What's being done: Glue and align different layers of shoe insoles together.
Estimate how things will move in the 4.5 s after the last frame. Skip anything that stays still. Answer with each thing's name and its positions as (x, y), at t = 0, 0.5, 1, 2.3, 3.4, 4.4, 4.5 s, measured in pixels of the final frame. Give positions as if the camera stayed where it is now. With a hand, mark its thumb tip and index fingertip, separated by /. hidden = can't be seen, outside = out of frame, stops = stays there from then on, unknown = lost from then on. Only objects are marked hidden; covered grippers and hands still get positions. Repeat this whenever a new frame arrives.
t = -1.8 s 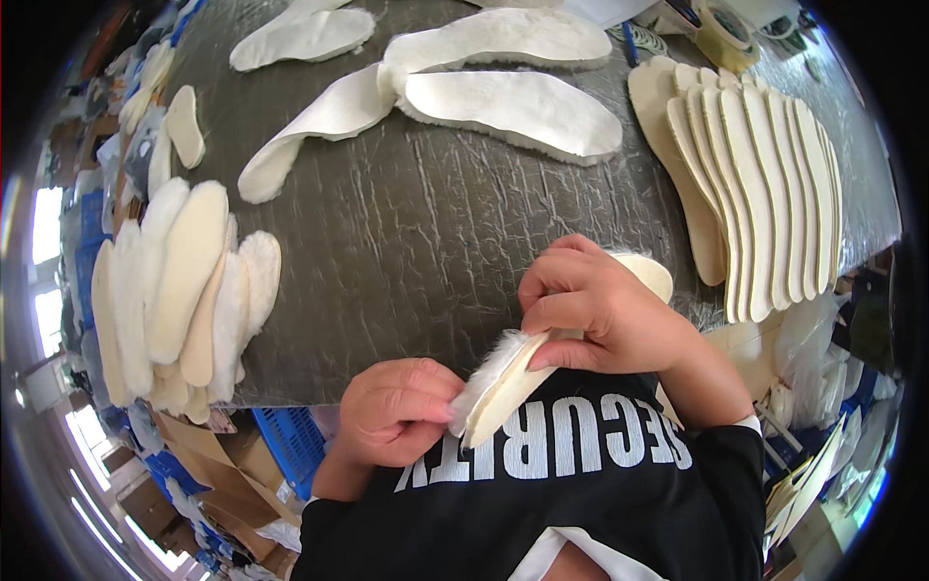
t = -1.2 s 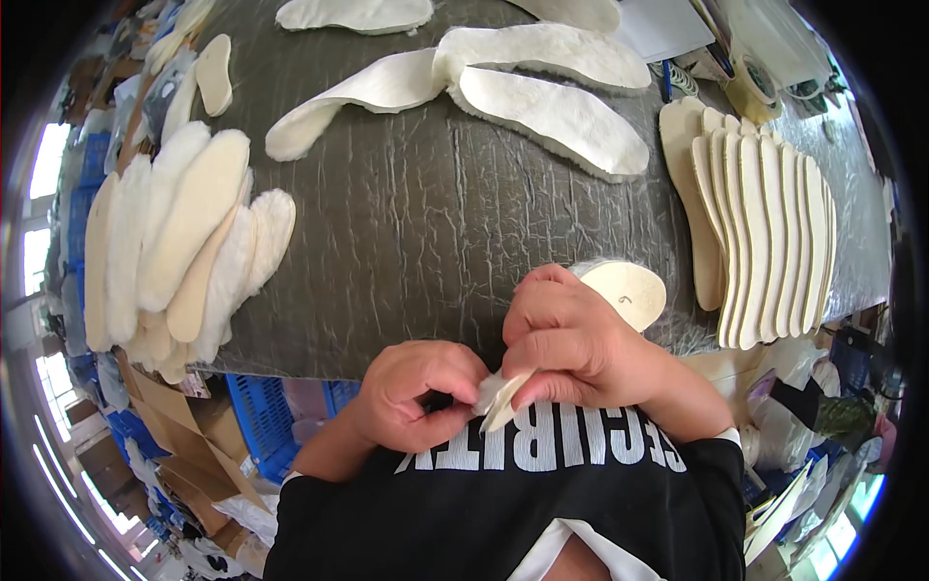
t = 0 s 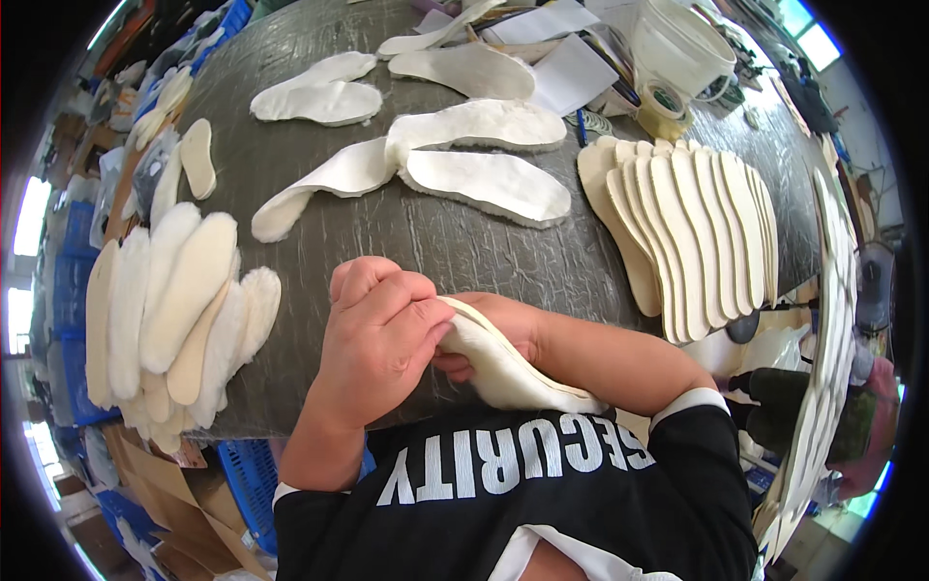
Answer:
cream foam insole base: (511, 349) (508, 340) (511, 356) (522, 359) (458, 340) (493, 303) (491, 294)
white fleece insole layer: (502, 372) (507, 362) (499, 372) (512, 375) (488, 372) (493, 329) (510, 315)
left hand: (440, 328)/(444, 314) (425, 333)/(434, 319) (410, 356)/(423, 346) (423, 341)/(430, 336) (397, 362)/(385, 332) (366, 308)/(365, 285) (396, 295)/(396, 269)
right hand: (422, 313)/(419, 328) (445, 286)/(425, 303) (435, 308)/(423, 319) (430, 310)/(427, 317) (452, 362)/(451, 341) (582, 325)/(574, 307) (589, 311)/(579, 297)

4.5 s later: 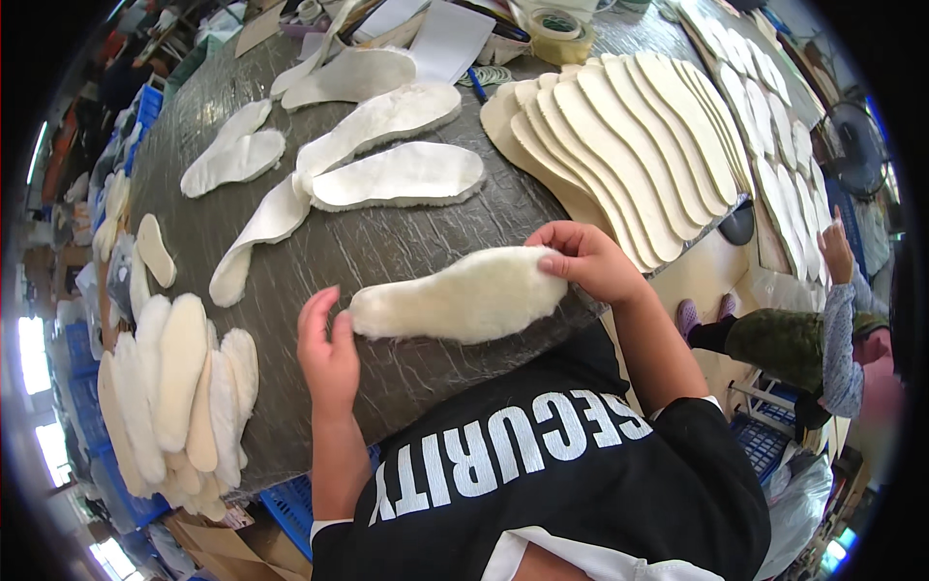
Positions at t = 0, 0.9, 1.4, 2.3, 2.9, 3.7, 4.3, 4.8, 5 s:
cream foam insole base: (434, 285) (377, 209) (381, 233) (436, 355) (471, 276) (438, 184) (499, 324) (470, 347) (449, 353)
white fleece insole layer: (459, 299) (359, 236) (363, 266) (434, 344) (447, 271) (449, 291) (496, 344) (471, 369) (457, 374)
left hand: (348, 315)/(341, 292) (366, 158)/(385, 156) (332, 178)/(371, 169) (364, 348)/(365, 330) (477, 302)/(482, 306) (422, 220)/(423, 228) (418, 323)/(412, 311) (391, 373)/(385, 369) (380, 388)/(375, 384)
right hand: (539, 269)/(526, 258) (454, 255)/(419, 257) (451, 279)/(425, 252) (495, 364)/(474, 281) (491, 294)/(469, 271) (431, 186)/(430, 194) (422, 304)/(433, 307) (396, 363)/(408, 358) (378, 377)/(390, 373)

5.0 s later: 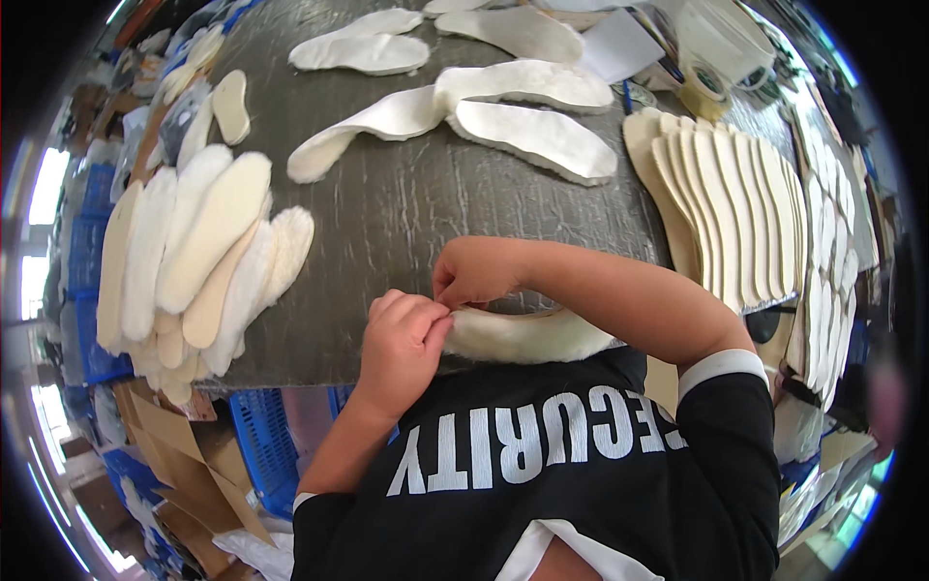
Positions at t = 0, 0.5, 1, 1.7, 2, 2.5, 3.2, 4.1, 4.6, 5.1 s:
cream foam insole base: (523, 314) (483, 309) (447, 306) (445, 315) (448, 314) (446, 311) (443, 296) hidden hidden (609, 132)
white fleece insole layer: (523, 337) (511, 340) (508, 332) (496, 339) (486, 343) (491, 341) (484, 329) (556, 301) (532, 279) (573, 275)
left hand: (442, 322)/(440, 316) (437, 334)/(435, 330) (430, 330)/(425, 326) (431, 343)/(427, 340) (429, 328)/(424, 330) (440, 337)/(417, 308) (439, 332)/(435, 311) (441, 308)/(439, 309) (454, 249)/(452, 250) (522, 395)/(527, 391)
right hand: (440, 312)/(451, 312) (438, 318)/(438, 315) (445, 310)/(437, 300) (473, 337)/(460, 317) (482, 341)/(468, 320) (464, 338)/(466, 323) (465, 309)/(461, 300) (464, 306)/(460, 292) (450, 224)/(459, 235) (648, 54)/(634, 65)

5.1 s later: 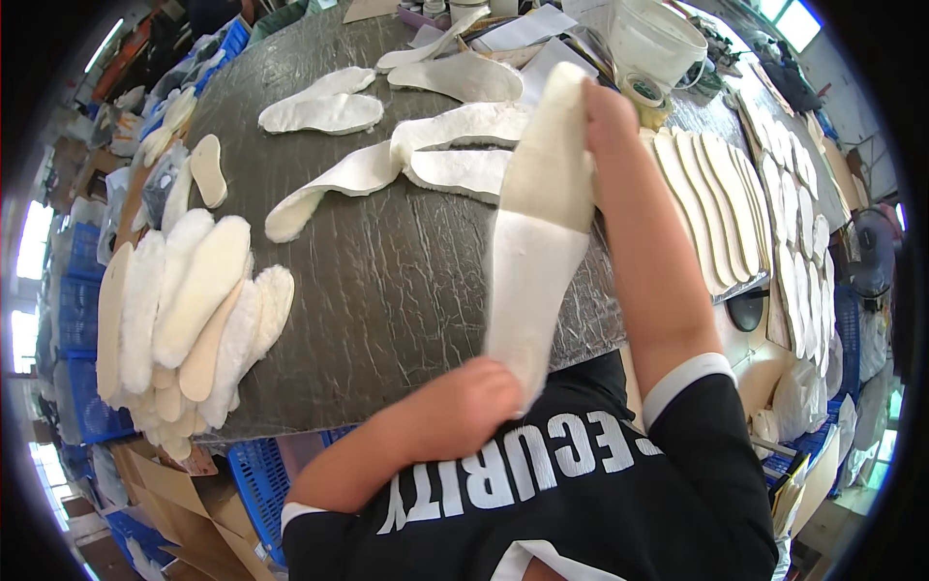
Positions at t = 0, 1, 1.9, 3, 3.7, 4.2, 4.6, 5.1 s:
cream foam insole base: (552, 160) (531, 266) (524, 298) (547, 313) (581, 341) stops
white fleece insole layer: (528, 298) (412, 383) (254, 390) (711, 370) (790, 509) (710, 510) outside (647, 575)
left hand: (498, 415)/(502, 411) (276, 467)/(274, 463) (188, 442)/(145, 399) (516, 376)/(530, 319) (640, 372)/(657, 355) (660, 361)/(661, 368) (652, 365)/(650, 368) (643, 358)/(642, 363)
right hand: (580, 77)/(569, 91) (581, 206)/(577, 194) (575, 198)/(583, 193) (711, 374)/(710, 345) (707, 413)/(714, 390) (704, 515)/(706, 507) (662, 579)/(666, 580) (637, 545)/(641, 546)

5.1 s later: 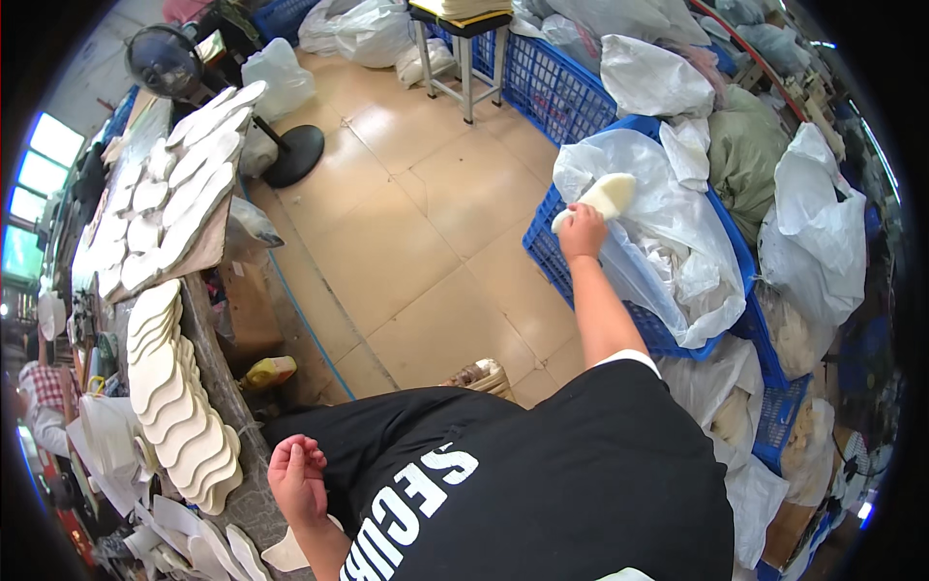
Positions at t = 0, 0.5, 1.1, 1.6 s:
cream foam insole base: (293, 549) (293, 549) (307, 556) (334, 566)
white fleece insole layer: (598, 200) (537, 278) hidden hidden
left hand: (292, 444)/(297, 439) outside outside outside
right hand: (565, 219)/(565, 210) (328, 451)/(318, 450) (327, 479)/(313, 496) (298, 543)/(288, 549)

